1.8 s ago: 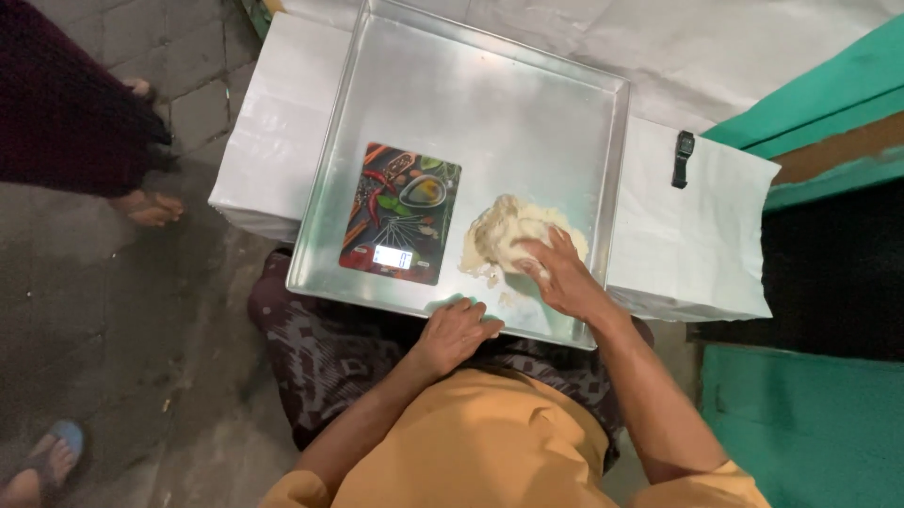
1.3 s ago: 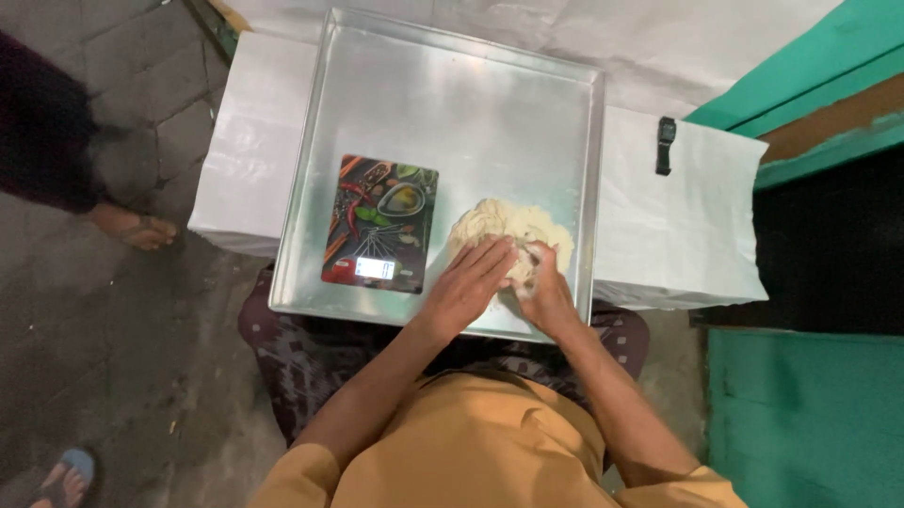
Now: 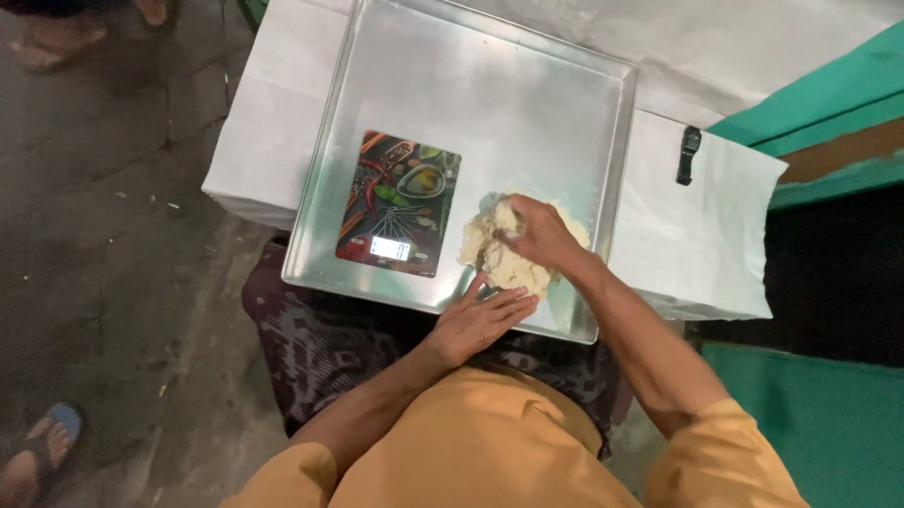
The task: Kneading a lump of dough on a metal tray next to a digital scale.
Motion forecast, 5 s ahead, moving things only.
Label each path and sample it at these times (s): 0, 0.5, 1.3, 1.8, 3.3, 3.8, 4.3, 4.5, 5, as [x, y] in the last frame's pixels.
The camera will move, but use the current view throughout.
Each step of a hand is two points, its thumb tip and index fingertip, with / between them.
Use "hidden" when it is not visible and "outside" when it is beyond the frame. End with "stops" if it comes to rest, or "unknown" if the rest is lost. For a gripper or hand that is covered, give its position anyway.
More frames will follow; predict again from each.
lump of pale dough: [517, 247] [521, 251] [512, 242] [528, 249] [520, 241] [518, 234] [510, 230] [521, 223] [532, 201]
square metal tray: [469, 167] [469, 167] [469, 167] [469, 167] [469, 167] [469, 167] [475, 169] [475, 165] [478, 144]
left hand: [513, 326]/[536, 310] [511, 353]/[538, 345] [515, 309]/[521, 281] [507, 266]/[515, 212] [515, 296]/[496, 252] [515, 306]/[495, 268] [480, 347]/[492, 325] [475, 330]/[483, 326] [500, 314]/[507, 310]
right hand: [489, 240]/[495, 215] [526, 310]/[518, 232] [528, 258]/[522, 225] [524, 290]/[542, 209] [535, 253]/[546, 219] [484, 245]/[555, 189] [505, 219]/[520, 194] [522, 199]/[534, 187] [521, 202]/[548, 173]

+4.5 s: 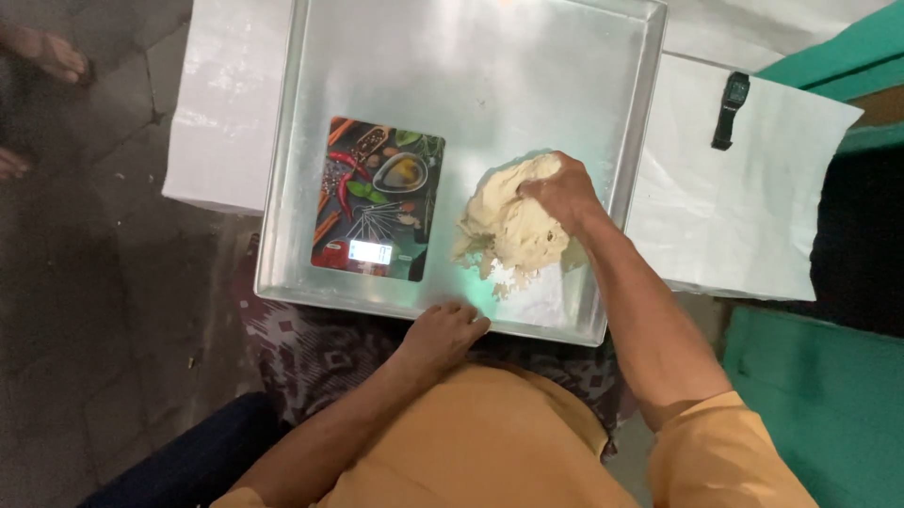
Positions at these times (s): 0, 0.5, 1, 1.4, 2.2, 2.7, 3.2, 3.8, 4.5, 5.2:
lump of pale dough: [517, 214] [522, 210] [512, 229] [508, 245] [495, 244] [484, 251] [516, 260] [531, 270] [511, 229] [518, 237]
square metal tray: [460, 150] [459, 129] [459, 133] [459, 136] [435, 147] [439, 153] [438, 161] stops
left hand: [470, 331]/[479, 326] [494, 320]/[502, 314] [491, 324]/[500, 320] [485, 337]/[497, 319] [487, 323]/[494, 320] stops
right hand: [518, 188]/[533, 169] [506, 209]/[543, 166] [523, 275]/[514, 236] [538, 305]/[516, 254] [487, 286]/[527, 170] [482, 285]/[488, 230] [507, 264]/[524, 235] [530, 277]/[561, 243] [529, 317]/[472, 268] [517, 301]/[485, 239]

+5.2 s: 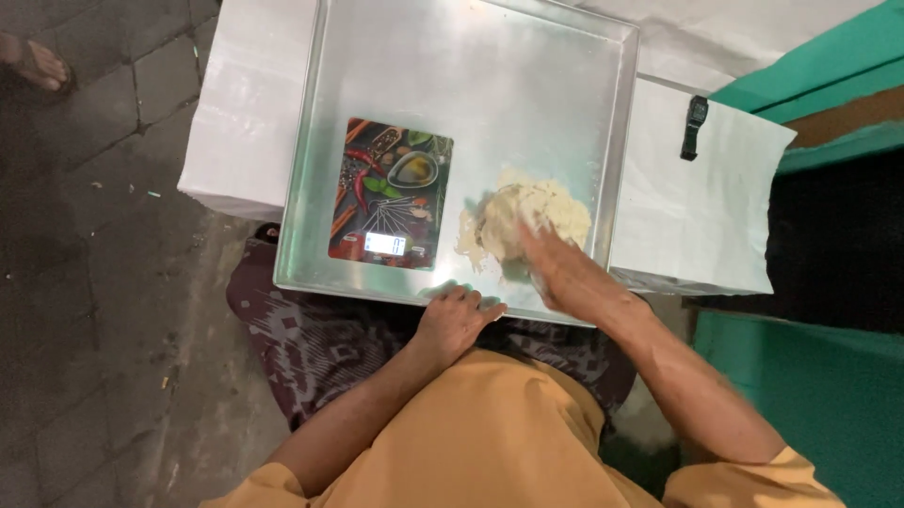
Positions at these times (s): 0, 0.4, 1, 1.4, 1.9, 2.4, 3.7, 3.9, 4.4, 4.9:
lump of pale dough: [528, 220] [528, 226] [517, 222] [517, 226] [515, 222] [516, 225] [518, 224] [519, 226] [503, 227] [492, 215]
right hand: [531, 275]/[503, 217] [589, 222]/[621, 167] [528, 225]/[549, 195] [545, 227]/[558, 208] [496, 297]/[475, 228] [540, 252]/[574, 216] [517, 255]/[553, 205] [545, 245]/[557, 196] [510, 262]/[520, 181] [483, 245]/[510, 182]

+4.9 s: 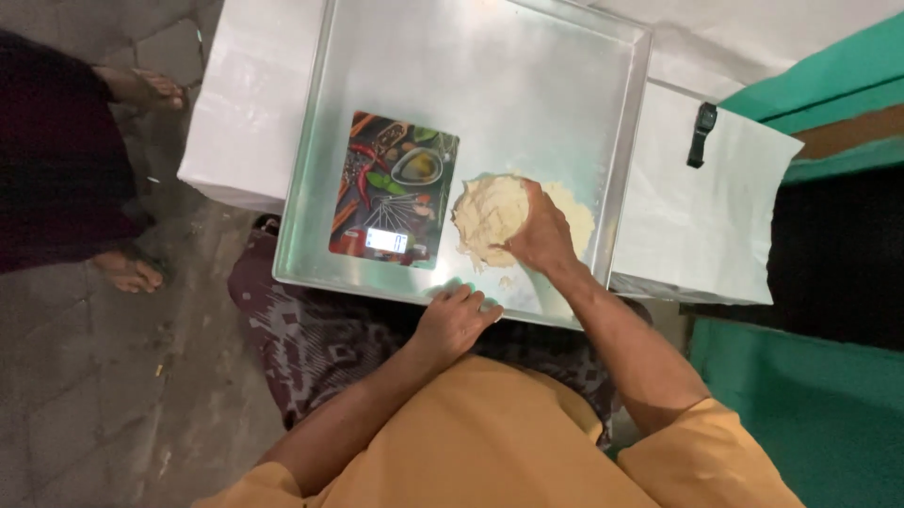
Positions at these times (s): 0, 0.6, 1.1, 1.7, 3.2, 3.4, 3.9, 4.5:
lump of pale dough: [497, 217] [517, 231] [545, 253] [509, 236] [514, 227] [521, 224] [519, 233] [524, 236]
right hand: [487, 247]/[517, 184] [524, 248]/[539, 219] [551, 269]/[576, 249] [531, 293]/[521, 249] [539, 263]/[542, 228] [544, 252]/[547, 221] [586, 265]/[591, 228] [566, 273]/[568, 243]

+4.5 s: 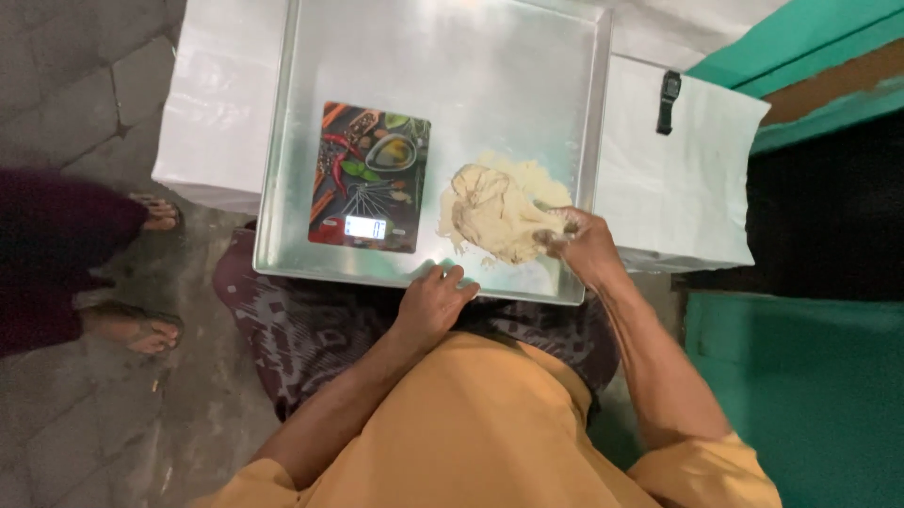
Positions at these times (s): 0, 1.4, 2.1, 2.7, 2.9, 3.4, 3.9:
lump of pale dough: [500, 212] [503, 216] [509, 212] [497, 215] [497, 209] [499, 218] [518, 210]
left hand: [463, 291]/[473, 291] [470, 294]/[477, 275] [533, 263]/[533, 207] [487, 229]/[488, 194] [494, 241]/[488, 216] [501, 257]/[464, 173] [528, 227]/[527, 179]
right hand: [542, 244]/[542, 215] [625, 246]/[628, 219] [546, 233]/[568, 200] [609, 202]/[565, 188] [571, 207]/[550, 187] [546, 237]/[544, 199] [599, 198]/[568, 168]

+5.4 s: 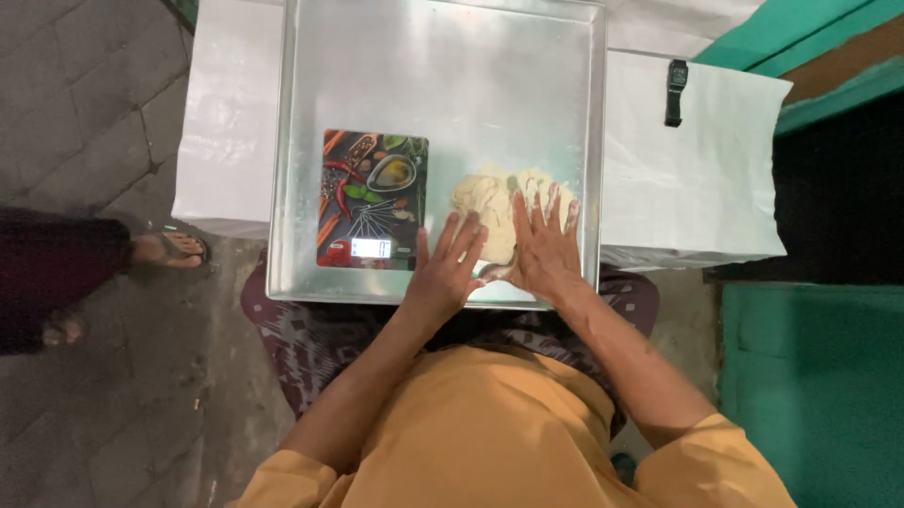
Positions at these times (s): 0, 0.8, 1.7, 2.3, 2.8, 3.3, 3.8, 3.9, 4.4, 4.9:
lump of pale dough: [500, 217] [512, 205] [489, 210] [495, 214] [502, 224] [506, 215] [479, 210] [473, 211] [483, 239] [494, 257]
square metal tray: [438, 150] [438, 150] [438, 150] [437, 162] [428, 168] [429, 166] [427, 162] [423, 163] [425, 166] [431, 168]
left hand: [479, 285]/[483, 232] [480, 205]/[489, 184] [492, 241]/[494, 240] [482, 320]/[475, 310] [476, 315]/[475, 314] [478, 317]/[473, 314] [478, 314]/[468, 314] [478, 313]/[467, 316] [477, 317]/[471, 313] [474, 315]/[464, 322]
right hand: [495, 280]/[516, 192] [526, 221]/[516, 208] [518, 215]/[538, 167] [513, 259]/[501, 203] [502, 256]/[516, 212] [538, 254]/[565, 183] [481, 240]/[491, 185] [453, 249]/[452, 150] [463, 256]/[451, 213] [480, 270]/[496, 237]

